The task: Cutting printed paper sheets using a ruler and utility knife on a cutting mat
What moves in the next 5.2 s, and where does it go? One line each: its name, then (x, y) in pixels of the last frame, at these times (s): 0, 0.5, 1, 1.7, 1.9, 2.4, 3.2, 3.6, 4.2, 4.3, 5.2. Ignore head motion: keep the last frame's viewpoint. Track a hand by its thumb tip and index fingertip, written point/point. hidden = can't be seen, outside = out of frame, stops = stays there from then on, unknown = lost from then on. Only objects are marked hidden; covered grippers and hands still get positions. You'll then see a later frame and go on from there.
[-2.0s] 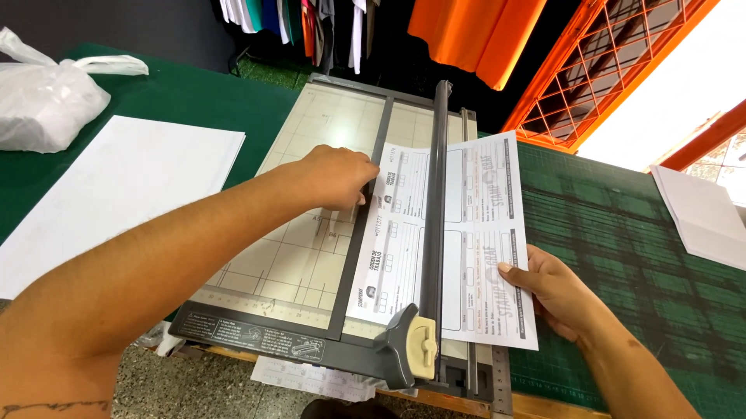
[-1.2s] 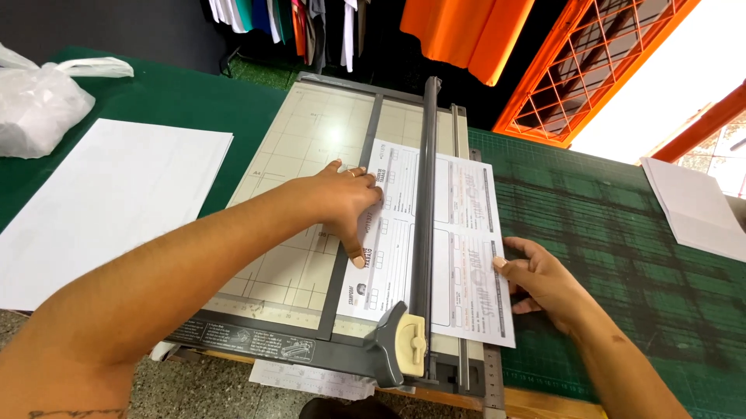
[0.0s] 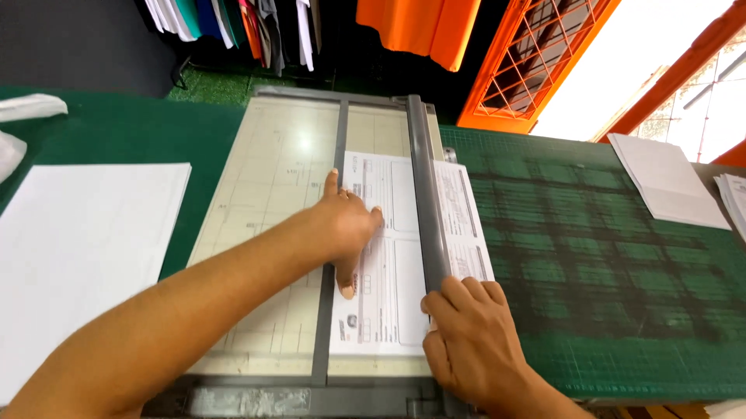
stack of printed work-order forms: (402, 254) (400, 248) (406, 247) (411, 243) (417, 242) (440, 242) (427, 245) (609, 252) outside outside (659, 296)
paper trimmer's grey cutter head and hinged rail: (455, 320) (425, 127) (428, 130) (429, 130) (431, 129) (400, 125) (402, 126) (395, 123) stops
left hand: (351, 301)/(377, 212) (355, 262)/(373, 209) (425, 339)/(453, 345) (453, 331)/(462, 350) (449, 337)/(464, 352) (463, 411)/(418, 345) (506, 357)/(487, 339) (564, 279)/(489, 197) (692, 232)/(677, 213) (685, 240)/(668, 214) (609, 247)/(598, 232)
right hand: (440, 329)/(431, 322) (409, 125)/(410, 127) (493, 206)/(507, 195) (474, 219)/(474, 221) (475, 216)/(476, 222) (502, 224)/(493, 215) (445, 233)/(439, 215) (648, 244)/(641, 219) outside/(745, 222) outside/(744, 228) outside/(735, 286)

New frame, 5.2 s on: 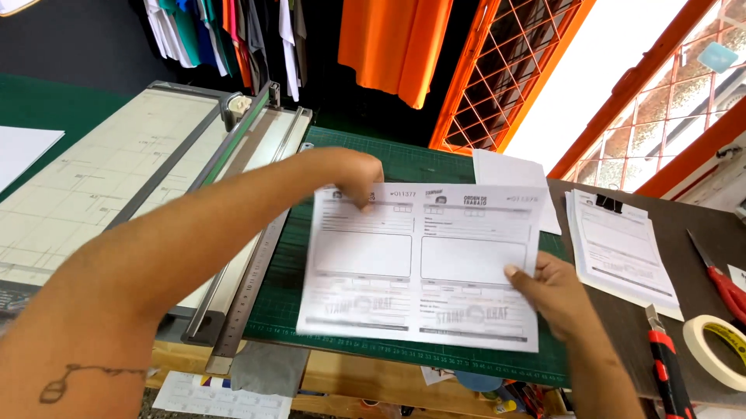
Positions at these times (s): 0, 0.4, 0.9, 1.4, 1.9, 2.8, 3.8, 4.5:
steel ruler: (259, 265) (259, 265) (255, 229) (364, 245) (399, 275) (413, 264) stops
left hand: (365, 212)/(369, 203) (244, 362)/(265, 301) (253, 361)/(257, 347) (266, 386)/(256, 387) (393, 207)/(407, 198) (398, 225)/(409, 217) stops
right hand: (508, 274)/(503, 266) (494, 276)/(488, 270) (303, 356)/(301, 309) (379, 343)/(348, 324) (364, 389)/(381, 329) (385, 408)/(394, 338) (410, 380)/(410, 367) (396, 395)/(407, 365)

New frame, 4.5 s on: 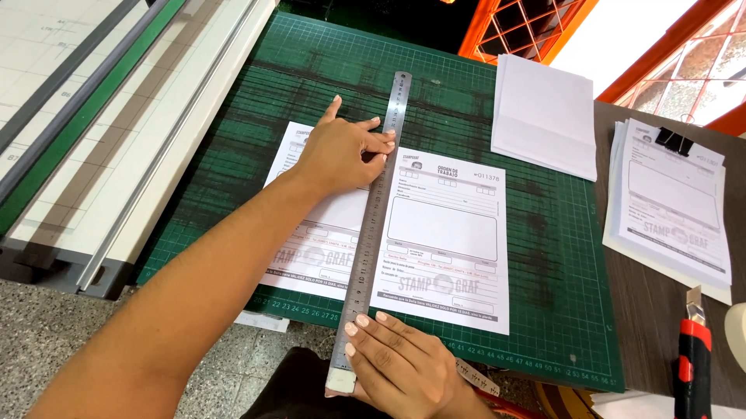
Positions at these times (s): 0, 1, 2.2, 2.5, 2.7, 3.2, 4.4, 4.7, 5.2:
steel ruler: (373, 227) (374, 224) (375, 228) (381, 229) (387, 228) (383, 223) (388, 215) (385, 218) (388, 222)
red and black utility knife: (694, 361) (694, 361) (686, 341) (683, 336) (537, 274) (420, 169) (387, 212) (383, 273) (383, 373)
left hand: (379, 154)/(395, 152) (384, 157)/(384, 156) (376, 270)/(373, 190) (380, 270)/(388, 175) (383, 267)/(400, 160) (379, 272)/(390, 160) (377, 279)/(406, 165) stops
right hand: (329, 386)/(351, 349) (330, 394)/(353, 350) (683, 366)/(718, 341) outside/(691, 298) (544, 278)/(543, 243) (421, 191)/(433, 167) (389, 268)/(408, 222) (384, 336)/(407, 280) outside/(398, 377)

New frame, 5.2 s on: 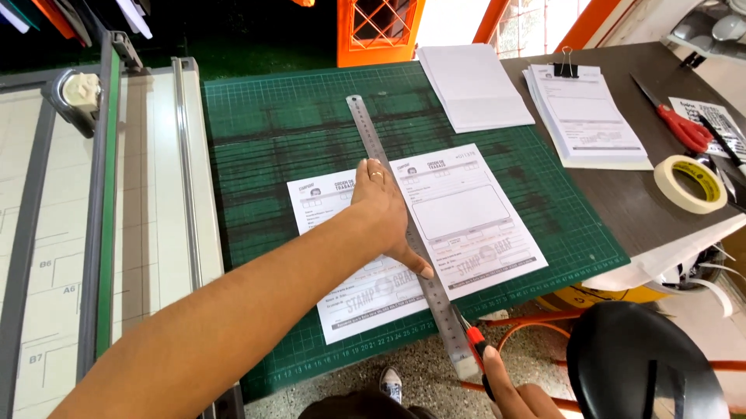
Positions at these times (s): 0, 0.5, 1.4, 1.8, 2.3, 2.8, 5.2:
stack of printed work-order forms: (429, 233) (429, 233) (443, 227) (504, 231) (523, 220) (498, 220) (593, 252)
half-sheet printed forms: hidden hidden hidden (372, 249) (381, 276) (374, 250) (409, 243)
steel ruler: (409, 229) (407, 231) (340, 223) (283, 243) stops
red and black utility knife: (479, 346) (601, 280) (656, 221) stops
left hand: (434, 278)/(393, 181) (428, 277)/(400, 172) (363, 399)/(371, 348) (363, 377)/(344, 332) (388, 371)/(374, 340) (348, 334)/(360, 329) (514, 242)/(525, 217)
right hand: (504, 388)/(486, 343) (597, 311)/(607, 263) (508, 307)/(501, 258) (521, 296)/(511, 275) (548, 268)/(533, 269) (527, 279)/(520, 278) (595, 314)/(582, 293)

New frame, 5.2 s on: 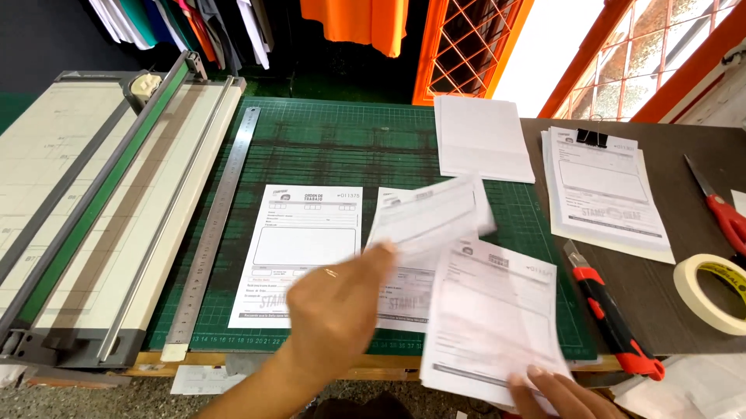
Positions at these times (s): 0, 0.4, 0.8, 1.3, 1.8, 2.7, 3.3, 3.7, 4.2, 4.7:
stack of printed work-order forms: (495, 326) (462, 311) (454, 306) (448, 306) (429, 310) (549, 292) (457, 317) (438, 299) (376, 292) (415, 256)
half-sheet printed forms: (301, 256) (301, 256) (297, 261) (287, 271) (289, 263) (283, 269) (283, 269) (278, 276) hidden hidden
left hand: (378, 280)/(395, 258) (385, 378)/(381, 321) (291, 368)/(299, 320) (253, 340)/(283, 328) (279, 303)/(276, 307) (406, 367)/(412, 332) (434, 387)/(437, 354) (258, 369)/(280, 310) (372, 374)/(371, 330) (434, 388)/(433, 320)
right hand: (511, 410)/(503, 379) (491, 385)/(482, 386) (485, 387)/(474, 381) (476, 386)/(470, 383) (442, 391)/(440, 373) (618, 387)/(615, 356) (473, 376)/(509, 364) (433, 399)/(446, 358) (395, 381)/(394, 362) (446, 301)/(449, 282)

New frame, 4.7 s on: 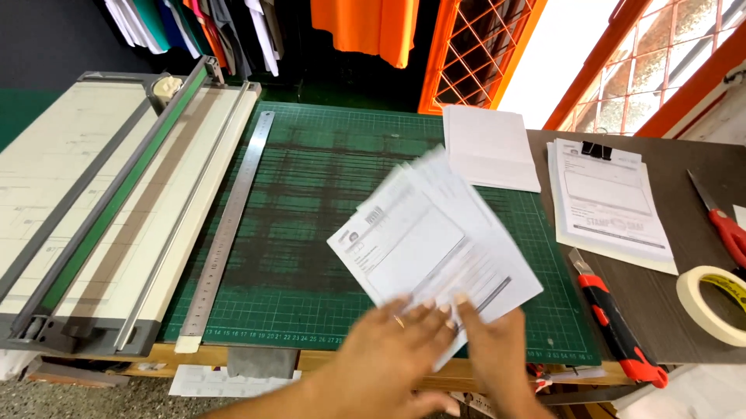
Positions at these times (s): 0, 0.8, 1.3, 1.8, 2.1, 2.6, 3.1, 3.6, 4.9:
stack of printed work-order forms: (434, 250) (444, 231) (475, 184) (485, 138) (481, 142) (445, 136) hidden hidden hidden
left hand: (451, 378)/(449, 312) (389, 224)/(386, 198) (372, 214)/(348, 167) (377, 232)/(386, 212) (388, 244)/(397, 235) outside outside outside outside
right hand: (459, 297)/(462, 280) (485, 251)/(507, 226) (518, 216)/(531, 185) (497, 178)/(480, 168) (496, 185)/(485, 156) (425, 191)/(413, 179) outside outside outside

